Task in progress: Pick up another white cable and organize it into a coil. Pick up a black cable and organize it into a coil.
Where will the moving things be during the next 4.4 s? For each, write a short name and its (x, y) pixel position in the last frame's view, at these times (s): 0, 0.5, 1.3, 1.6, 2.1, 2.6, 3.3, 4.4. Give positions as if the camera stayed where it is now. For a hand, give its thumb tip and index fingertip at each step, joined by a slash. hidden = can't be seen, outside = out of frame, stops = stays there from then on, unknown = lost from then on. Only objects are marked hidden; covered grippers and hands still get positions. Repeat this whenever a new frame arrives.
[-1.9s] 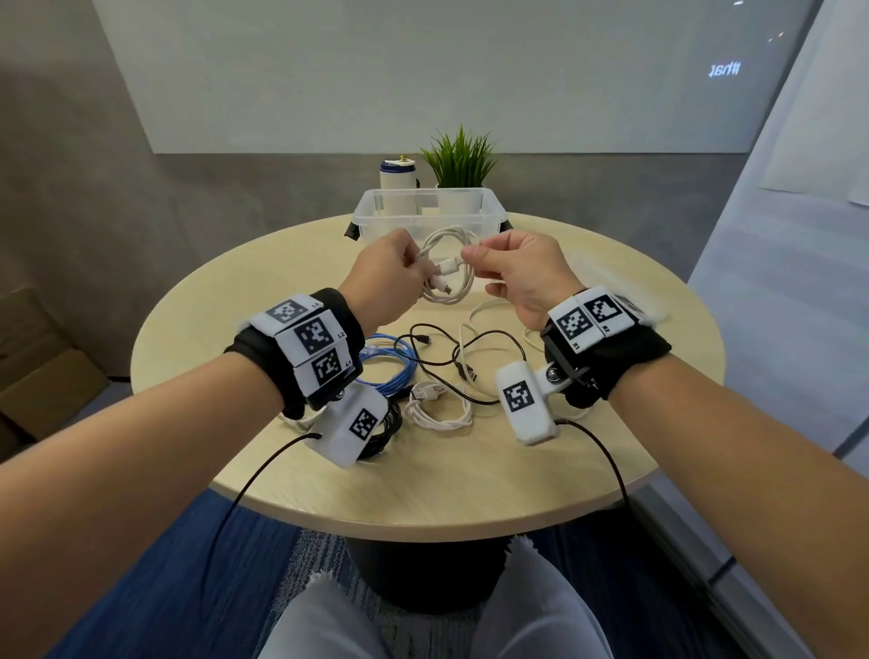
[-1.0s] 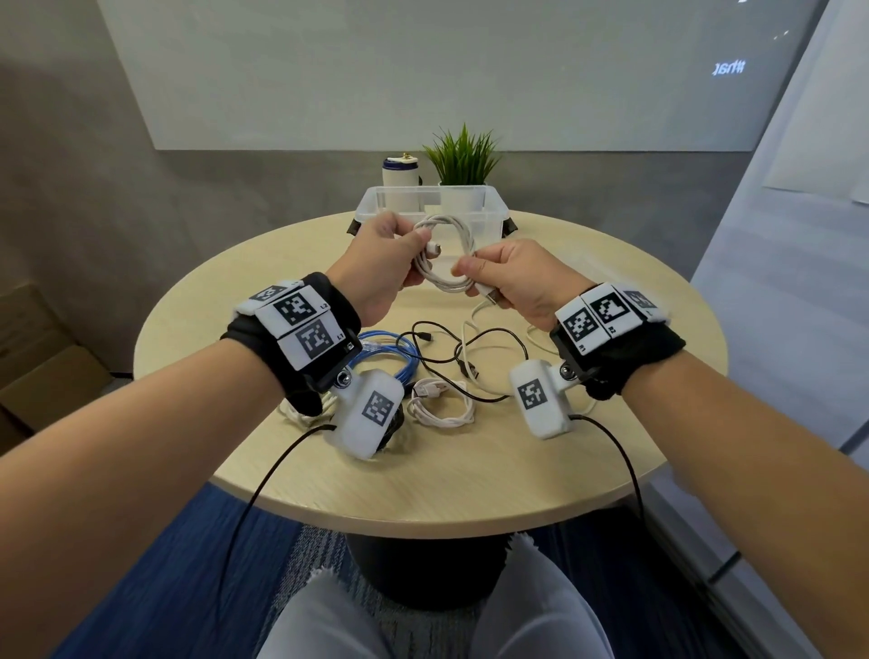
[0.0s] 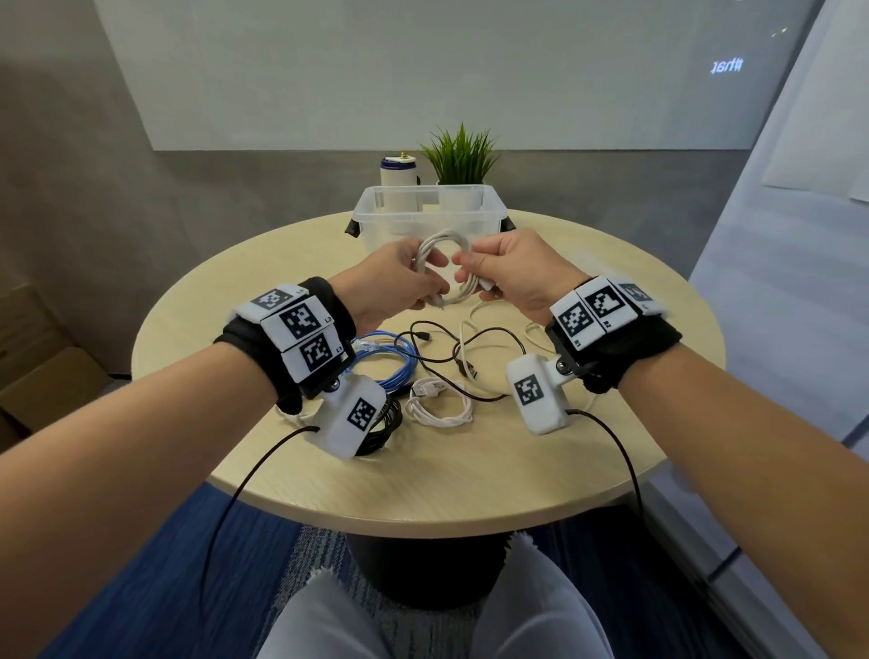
white USB cable: (447, 266) (446, 319) (368, 307) (361, 301) (352, 307) (353, 315) stops
thin black USB cable: (462, 360) (462, 360) (429, 364) (436, 350) (461, 284) (450, 283) (506, 265) (478, 268)
left hand: (439, 281)/(447, 266) (440, 292)/(442, 296) (349, 305)/(348, 291) (340, 299)/(352, 293) (352, 306)/(342, 314) (424, 215)/(437, 229) (397, 219)/(409, 232) (415, 249)/(420, 235)
right hand: (458, 258)/(450, 263) (443, 298)/(446, 284) (441, 377)/(448, 368) (443, 310)/(451, 310) (455, 233)/(449, 236) (457, 249)/(454, 256) (511, 236)/(506, 246) (463, 255)/(468, 241)

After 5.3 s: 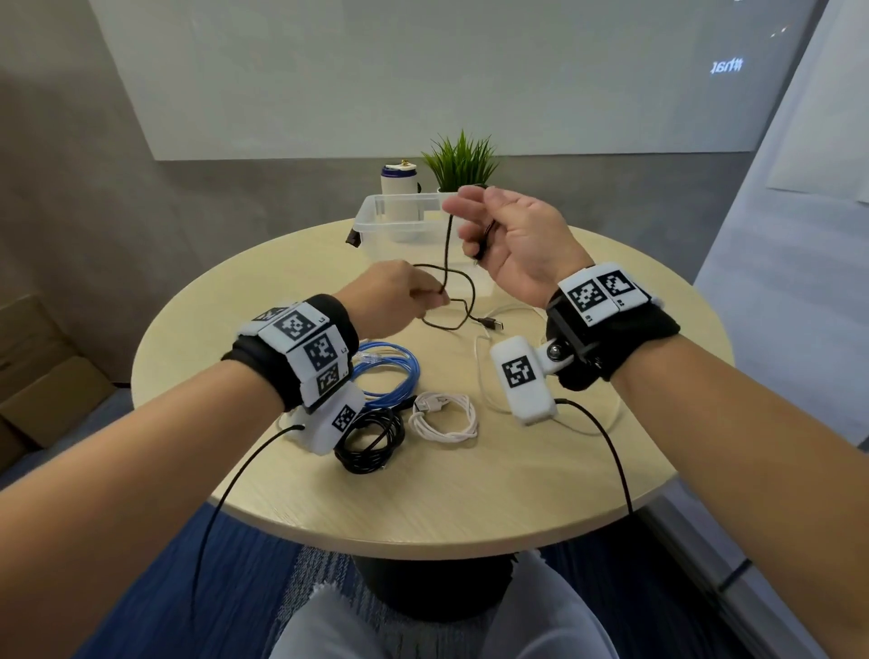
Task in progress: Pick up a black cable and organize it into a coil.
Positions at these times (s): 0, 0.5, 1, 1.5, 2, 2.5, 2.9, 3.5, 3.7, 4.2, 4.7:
thin black USB cable: (447, 279) (413, 273) (425, 226) (432, 235) (415, 180) (435, 199) (439, 191) (437, 199) (454, 209) (430, 227) (425, 233)
left hand: (440, 290)/(444, 297) (414, 207)/(416, 211) (429, 240)/(431, 252) (432, 245)/(427, 246) (397, 175)/(404, 196) (414, 272)/(407, 272) (386, 198)/(363, 202) (401, 236)/(405, 245) (413, 285)/(416, 293) (393, 213)/(401, 233) (396, 205)/(392, 211)
right hand: (487, 193)/(461, 196) (443, 207)/(433, 247) (488, 158)/(472, 173) (431, 191)/(428, 218) (426, 137)/(424, 154) (432, 151)/(416, 167) (444, 153)/(444, 173) (449, 163)/(451, 182) (472, 161)/(456, 171) (435, 207)/(425, 222) (437, 185)/(432, 218)

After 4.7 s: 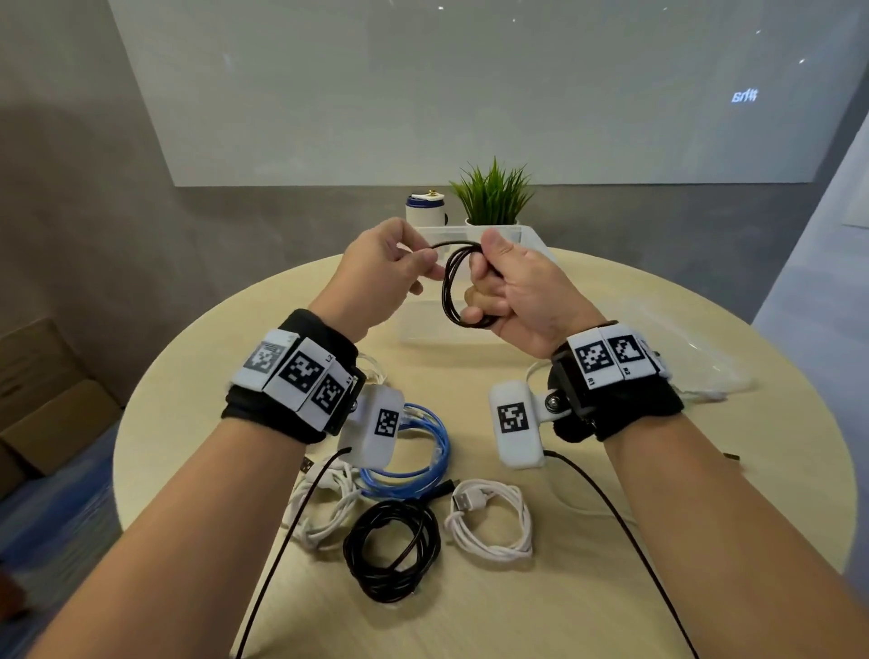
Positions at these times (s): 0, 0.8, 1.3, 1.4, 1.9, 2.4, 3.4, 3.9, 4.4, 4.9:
thin black USB cable: (467, 283) (452, 288) (449, 287) (450, 289) (455, 289) (446, 298) (449, 301) (448, 299) (457, 308) (449, 306)
left hand: (431, 248)/(427, 255) (422, 254)/(409, 251) (425, 271)/(404, 264) (427, 276)/(419, 272) (438, 279)/(443, 280) (431, 288)/(419, 285) (433, 293)/(427, 276) (428, 286)/(440, 287) (438, 290)/(444, 304) (431, 288)/(434, 286)
right hand: (483, 226)/(477, 266) (465, 245)/(457, 275) (467, 250)/(461, 280) (467, 250)/(461, 279) (477, 253)/(467, 284) (464, 272)/(446, 282) (466, 279)/(454, 288) (466, 277)/(450, 277) (473, 283)/(455, 292) (464, 288)/(451, 275)

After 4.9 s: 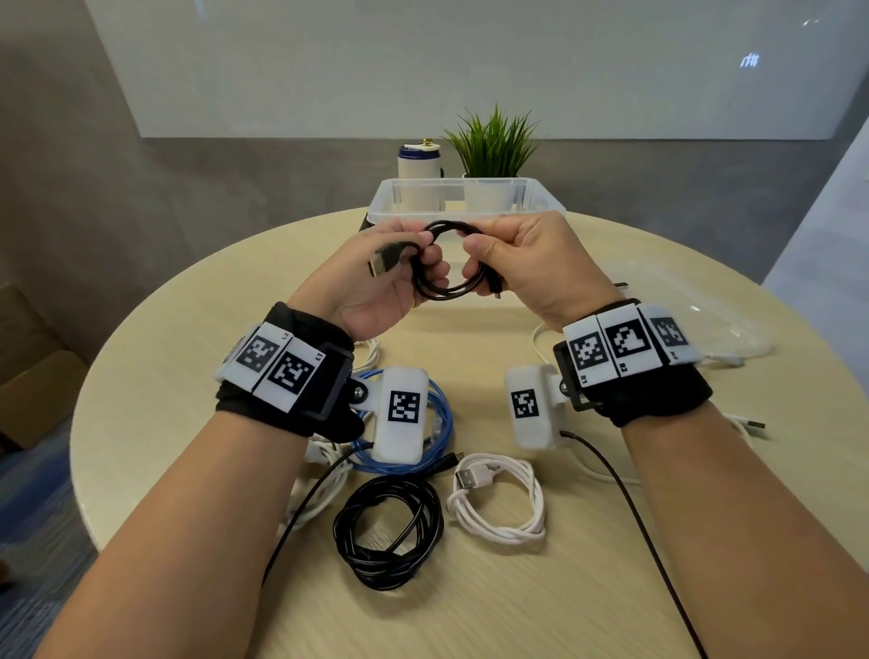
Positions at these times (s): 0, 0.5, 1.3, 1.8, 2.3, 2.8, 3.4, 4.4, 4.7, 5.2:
thin black USB cable: (451, 260) (467, 250) (480, 235) (461, 235) (456, 238) (460, 234) (461, 231) (468, 232) (473, 233) (462, 225)
left hand: (430, 238)/(433, 234) (452, 260)/(440, 247) (419, 220)/(422, 220) (402, 211)/(411, 213) (414, 235)/(412, 237) (418, 231)/(414, 231) (421, 229)/(416, 225) (448, 240)/(435, 228) (455, 251)/(466, 228) (443, 219)/(456, 218)
right hand: (468, 238)/(453, 224) (487, 227)/(476, 231) (497, 215)/(485, 222) (478, 217)/(464, 222) (472, 239)/(465, 224) (476, 232)/(471, 220) (474, 230)/(472, 218) (480, 232)/(482, 223) stops

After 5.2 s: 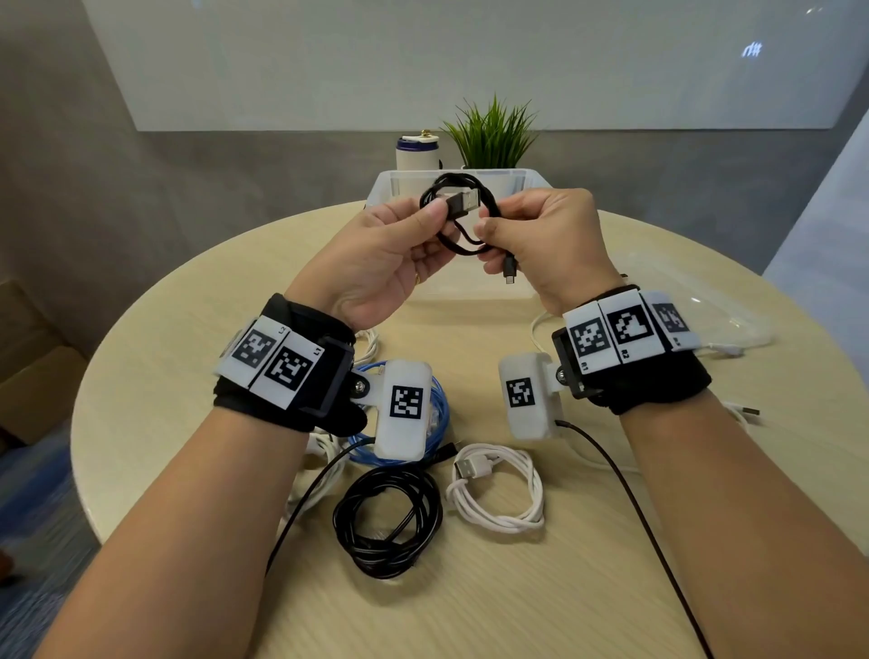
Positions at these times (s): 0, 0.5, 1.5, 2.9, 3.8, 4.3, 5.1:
thin black USB cable: (460, 215) (444, 221) (440, 253) (445, 257) (455, 238) (467, 214) (463, 258)
left hand: (441, 209)/(454, 208) (435, 214)/(436, 215) (422, 196)/(417, 231) (431, 198)/(438, 240) (454, 243)/(458, 220) (457, 244)/(470, 233) (445, 239)/(455, 246)
right hand: (475, 223)/(475, 215) (464, 232)/(458, 221) (459, 252)/(449, 237) (461, 268)/(474, 243) (475, 219)/(463, 220) (488, 201)/(476, 204) (475, 238)/(466, 240)

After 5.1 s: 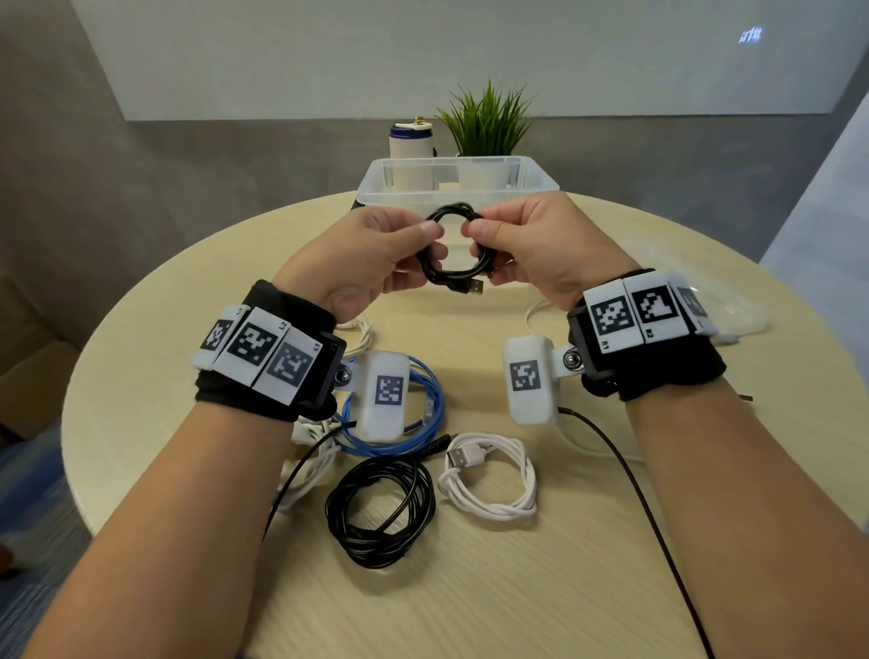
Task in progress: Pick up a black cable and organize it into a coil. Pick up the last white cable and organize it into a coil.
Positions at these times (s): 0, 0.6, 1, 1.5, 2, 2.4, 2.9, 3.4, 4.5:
thin black USB cable: (455, 246) (460, 268) (462, 340) (494, 390) (493, 407) stops
long off-white cable: (581, 448) (581, 448) (569, 435) (595, 359) (567, 204) (561, 125) (611, 272) (543, 146) (520, 204)
left hand: (437, 226)/(447, 233) (441, 268)/(432, 243) (435, 328)/(447, 321) (459, 372)/(469, 363) (514, 189)/(518, 207) (391, 136)/(417, 164) (566, 147)/(547, 128) (370, 63)/(403, 85) (431, 167)/(454, 196)
right hand: (468, 225)/(458, 228) (469, 235)/(459, 237) (511, 339)/(522, 340) (581, 340)/(588, 348) (579, 241)/(585, 266) (623, 247)/(615, 272) (577, 192)/(580, 209) (593, 261)/(595, 288) (554, 231)/(554, 272)

